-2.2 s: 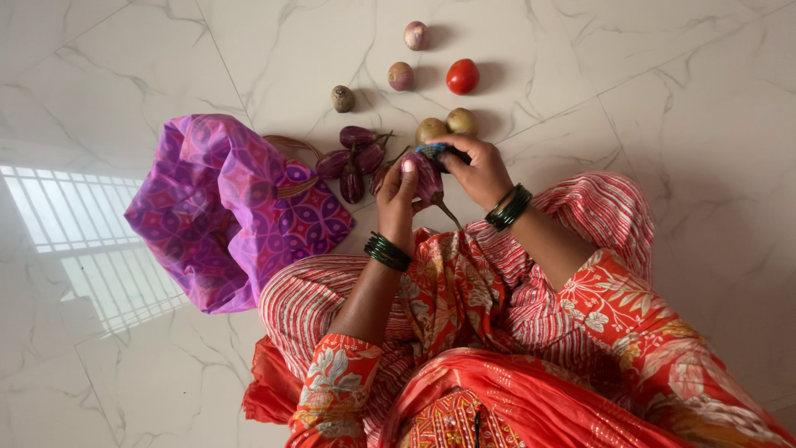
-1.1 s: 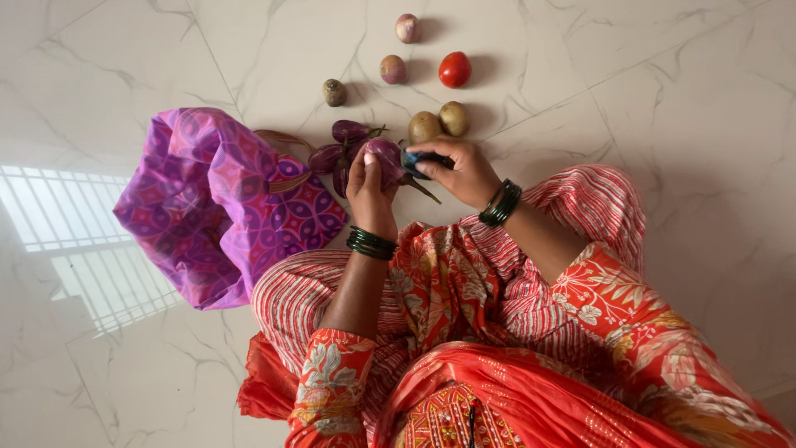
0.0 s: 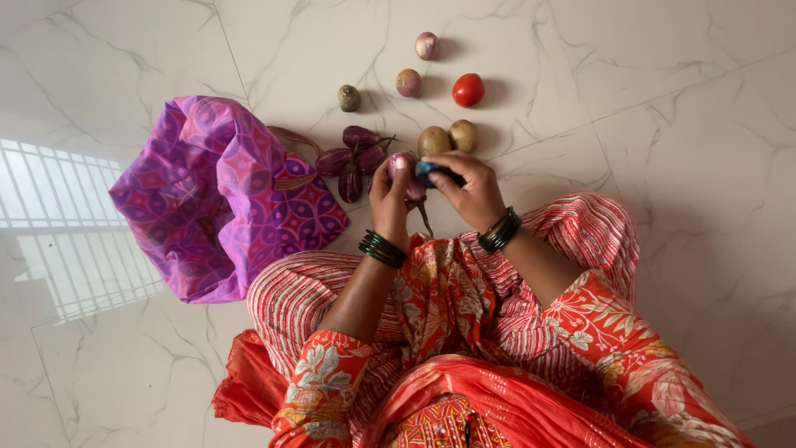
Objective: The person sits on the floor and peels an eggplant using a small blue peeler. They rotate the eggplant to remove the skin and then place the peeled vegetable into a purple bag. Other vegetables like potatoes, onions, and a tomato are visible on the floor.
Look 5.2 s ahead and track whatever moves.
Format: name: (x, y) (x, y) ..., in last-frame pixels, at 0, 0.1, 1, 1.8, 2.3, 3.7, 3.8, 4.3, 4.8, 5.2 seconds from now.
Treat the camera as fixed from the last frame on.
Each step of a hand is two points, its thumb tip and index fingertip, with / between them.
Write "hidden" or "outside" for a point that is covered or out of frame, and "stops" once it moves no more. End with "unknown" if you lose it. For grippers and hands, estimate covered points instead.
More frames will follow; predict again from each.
purple striped eggplant with long stem: (408, 177) (424, 182) (426, 177) (419, 174) (420, 176) (422, 172) (431, 176) (403, 161) (401, 155) (434, 172)
small blue and black peeler: (432, 173) (445, 159) (444, 154) (441, 157) (443, 159) (446, 153) (449, 147) (431, 162) (431, 157) (452, 148)
left hand: (400, 165)/(400, 158) (417, 169)/(416, 161) (419, 169)/(415, 153) (410, 165)/(403, 152) (411, 162)/(414, 156) (415, 164)/(411, 156) (424, 168)/(420, 156) (397, 159)/(389, 143) (395, 154)/(379, 135) (431, 167)/(423, 150)
right hand: (432, 177)/(427, 158) (445, 163)/(440, 147) (446, 160)/(438, 145) (441, 164)/(434, 146) (442, 166)/(436, 147) (445, 160)/(440, 141) (450, 155)/(444, 141) (433, 169)/(427, 149) (432, 168)/(429, 147) (454, 156)/(450, 139)

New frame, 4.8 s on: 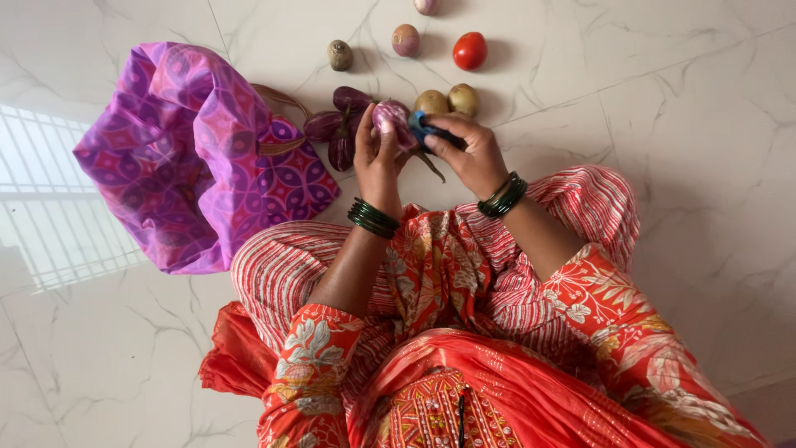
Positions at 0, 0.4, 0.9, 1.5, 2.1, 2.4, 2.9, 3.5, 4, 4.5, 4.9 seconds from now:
purple striped eggplant with long stem: (394, 127) (428, 146) (402, 135) (385, 139) (401, 133) (427, 144) (403, 136) (403, 141) (387, 133) (406, 137) (411, 141)
small blue and black peeler: (425, 129) (448, 121) (433, 143) (417, 148) (435, 143) (450, 123) (434, 137) (436, 140) (418, 145) (437, 134) (439, 131)
left hand: (388, 125)/(371, 105) (426, 140)/(417, 123) (402, 134)/(389, 115) (379, 137)/(367, 118) (397, 132)/(387, 116) (422, 140)/(418, 128) (402, 134)/(389, 117) (402, 134)/(394, 121) (386, 133)/(376, 117) (396, 131)/(395, 118) (408, 136)/(403, 126)
right hand: (427, 141)/(424, 118) (450, 129)/(446, 111) (435, 152)/(433, 132) (420, 157)/(415, 137) (434, 151)/(433, 131) (452, 130)/(448, 117) (435, 146)/(434, 129) (435, 149)/(436, 128) (420, 153)/(418, 131) (437, 145)/(436, 128) (438, 141)/(439, 121)

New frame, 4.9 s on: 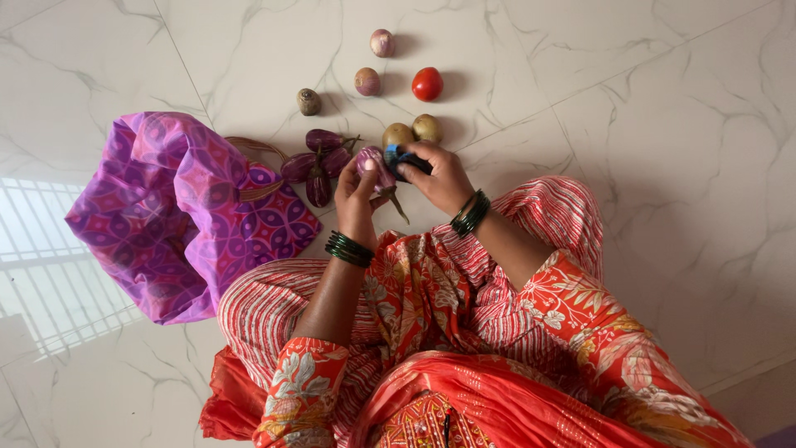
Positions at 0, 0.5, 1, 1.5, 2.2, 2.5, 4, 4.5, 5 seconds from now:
purple striped eggplant with long stem: (376, 171) (356, 168) (376, 168) (394, 177) (389, 173) (366, 161) (357, 162) (378, 164) (387, 173)
small blue and black peeler: (400, 158) (386, 176) (399, 155) (407, 150) (407, 149) (397, 162) (389, 174) (402, 151) (404, 146)
left hand: (371, 166)/(367, 157) (352, 164)/(343, 153) (365, 166)/(358, 151) (388, 172)/(383, 156) (382, 167)/(377, 156) (358, 164)/(346, 147) (355, 163)/(336, 145) (372, 166)/(358, 146) (382, 169)/(375, 152)
right hand: (400, 168)/(400, 149) (390, 183)/(382, 159) (401, 166)/(396, 145) (409, 161)/(403, 144) (409, 162)/(404, 145) (399, 172)/(395, 154) (391, 183)/(385, 161) (405, 162)/(402, 147) (407, 159)/(404, 141)

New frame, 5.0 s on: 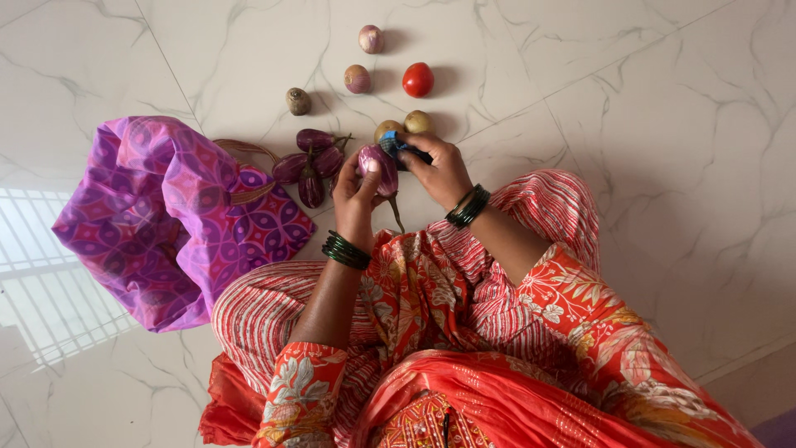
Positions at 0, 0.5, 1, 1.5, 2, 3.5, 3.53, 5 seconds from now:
purple striped eggplant with long stem: (379, 171) (365, 166) (371, 168) (373, 168) (368, 164) (352, 164) (350, 165) (352, 158)
small blue and black peeler: (397, 143) (385, 153) (387, 155) (388, 151) (389, 156) (377, 159) stops
left hand: (374, 167)/(367, 149) (358, 161)/(354, 147) (361, 163)/(363, 146) (363, 163)/(362, 147) (359, 162)/(353, 143) (371, 161)/(339, 144) (371, 161)/(339, 145) (355, 157)/(341, 138)
right hand: (400, 156)/(396, 138) (398, 155)/(387, 137) (397, 155)/(392, 143) (398, 155)/(388, 138) (396, 162)/(391, 143) (386, 164)/(377, 151) (385, 165)/(376, 153) (383, 170)/(379, 139)

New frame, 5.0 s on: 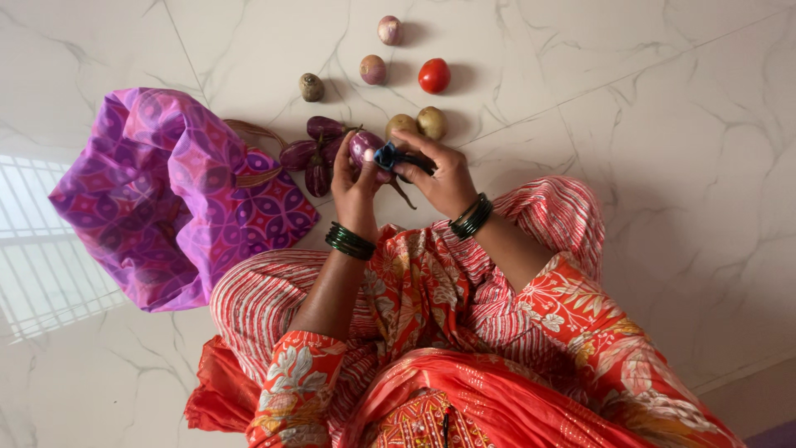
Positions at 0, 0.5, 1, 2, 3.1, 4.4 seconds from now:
purple striped eggplant with long stem: (367, 153) (393, 161) (387, 167) (386, 156) (362, 156) (379, 156)
small blue and black peeler: (392, 157) (410, 143) (400, 147) (405, 139) (384, 171) (404, 147)
left hand: (370, 152)/(356, 132) (386, 160)/(373, 140) (382, 158)/(382, 153) (378, 156)/(366, 139) (359, 153)/(344, 136) (369, 152)/(357, 132)
right hand: (398, 167)/(397, 135) (418, 154)/(414, 137) (408, 156)/(407, 139) (413, 153)/(412, 138) (394, 178)/(390, 164) (409, 159)/(407, 144)

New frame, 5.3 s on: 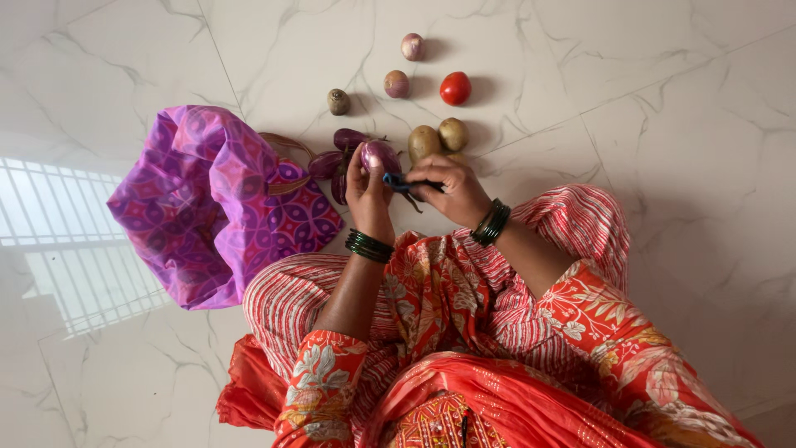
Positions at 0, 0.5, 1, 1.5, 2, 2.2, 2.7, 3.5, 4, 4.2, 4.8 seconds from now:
purple striped eggplant with long stem: (381, 162) (407, 173) (388, 170) (400, 174) (402, 174) (377, 167) (401, 168) (377, 163) (407, 172) (378, 166) (411, 171)
small blue and black peeler: (399, 183) (430, 155) (403, 168) (416, 162) (412, 150) (398, 167) (418, 152) (401, 177) (422, 151) (401, 175) (427, 152)
left hand: (377, 160)/(364, 143) (400, 166)/(393, 149) (383, 164)/(379, 152) (394, 166)/(389, 155) (393, 165)/(389, 156) (370, 162)/(371, 153) (396, 166)/(383, 148) (375, 162)/(359, 144) (399, 168)/(388, 152) (373, 165)/(362, 151) (405, 170)/(394, 153)
right hand: (415, 189)/(408, 177) (440, 153)/(436, 139) (410, 191)/(404, 175) (421, 170)/(418, 151) (420, 166)/(419, 146) (410, 177)/(406, 160) (427, 162)/(423, 147) (415, 185)/(409, 171) (430, 162)/(428, 148) (415, 185)/(407, 170) (433, 163)/(430, 147)

